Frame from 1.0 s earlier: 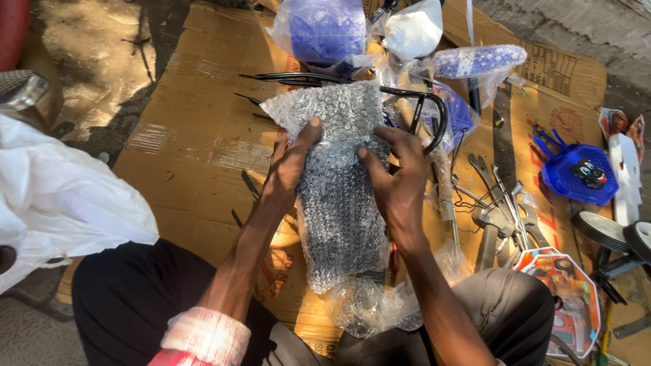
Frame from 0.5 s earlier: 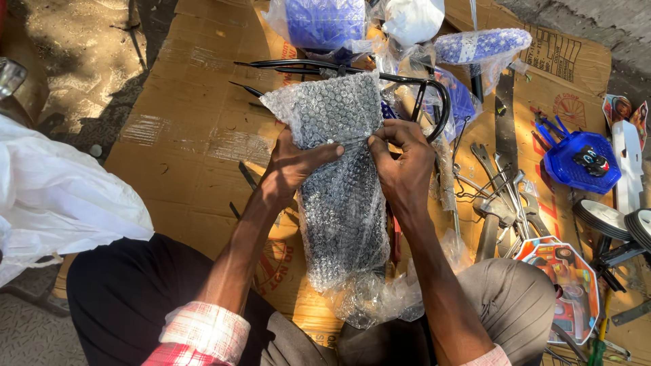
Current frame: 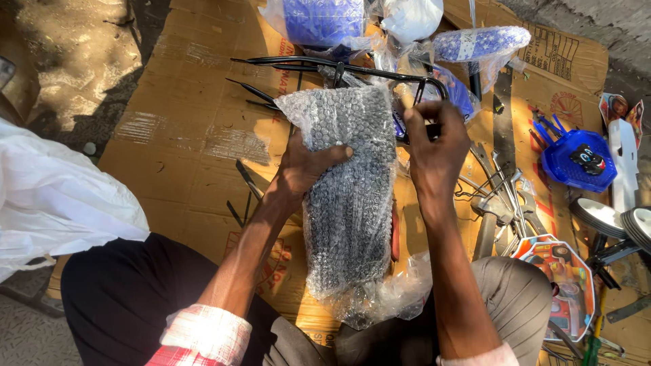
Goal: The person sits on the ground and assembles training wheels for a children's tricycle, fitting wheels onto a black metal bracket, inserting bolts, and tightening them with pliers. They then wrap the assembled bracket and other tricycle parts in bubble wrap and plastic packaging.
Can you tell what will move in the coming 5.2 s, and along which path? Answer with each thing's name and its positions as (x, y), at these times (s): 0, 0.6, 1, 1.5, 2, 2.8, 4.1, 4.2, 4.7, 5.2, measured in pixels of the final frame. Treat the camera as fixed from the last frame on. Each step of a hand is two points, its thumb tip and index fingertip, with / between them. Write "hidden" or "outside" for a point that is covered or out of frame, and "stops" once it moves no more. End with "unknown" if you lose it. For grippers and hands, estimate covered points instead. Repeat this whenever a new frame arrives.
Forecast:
bubble-wrapped dark tricycle part: (346, 191) (345, 192) (346, 195) (346, 194) (346, 197) (345, 201) (349, 207) stops
left hand: (347, 155)/(330, 131) (337, 150)/(299, 136) (333, 149)/(330, 139) (334, 152)/(312, 141) (337, 150)/(323, 137) (336, 137)/(326, 145) (338, 143)/(315, 141) (339, 141)/(316, 142) (341, 144)/(315, 142) (325, 130)/(316, 147)
right hand: (405, 113)/(412, 115) (374, 139)/(388, 139) (375, 141)/(386, 138) (375, 140)/(383, 132) (379, 137)/(383, 132) (348, 156)/(349, 153) (351, 153)/(358, 154) (352, 155)/(357, 154) (355, 151)/(362, 155) (357, 166)/(355, 161)

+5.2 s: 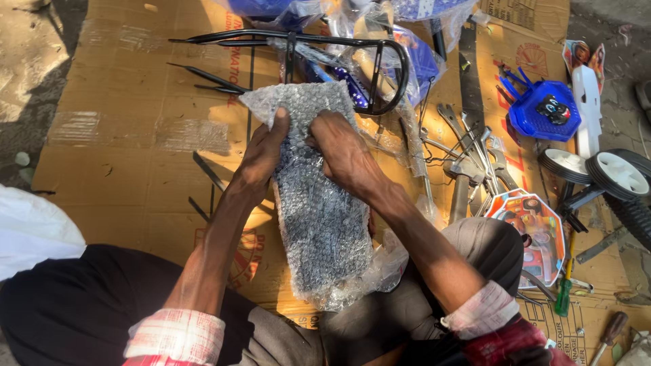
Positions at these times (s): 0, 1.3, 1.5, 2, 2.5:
left hand: (281, 109)/(279, 128) (289, 105)/(299, 130) (287, 107)/(300, 121) (290, 104)/(301, 126) (293, 104)/(300, 115)

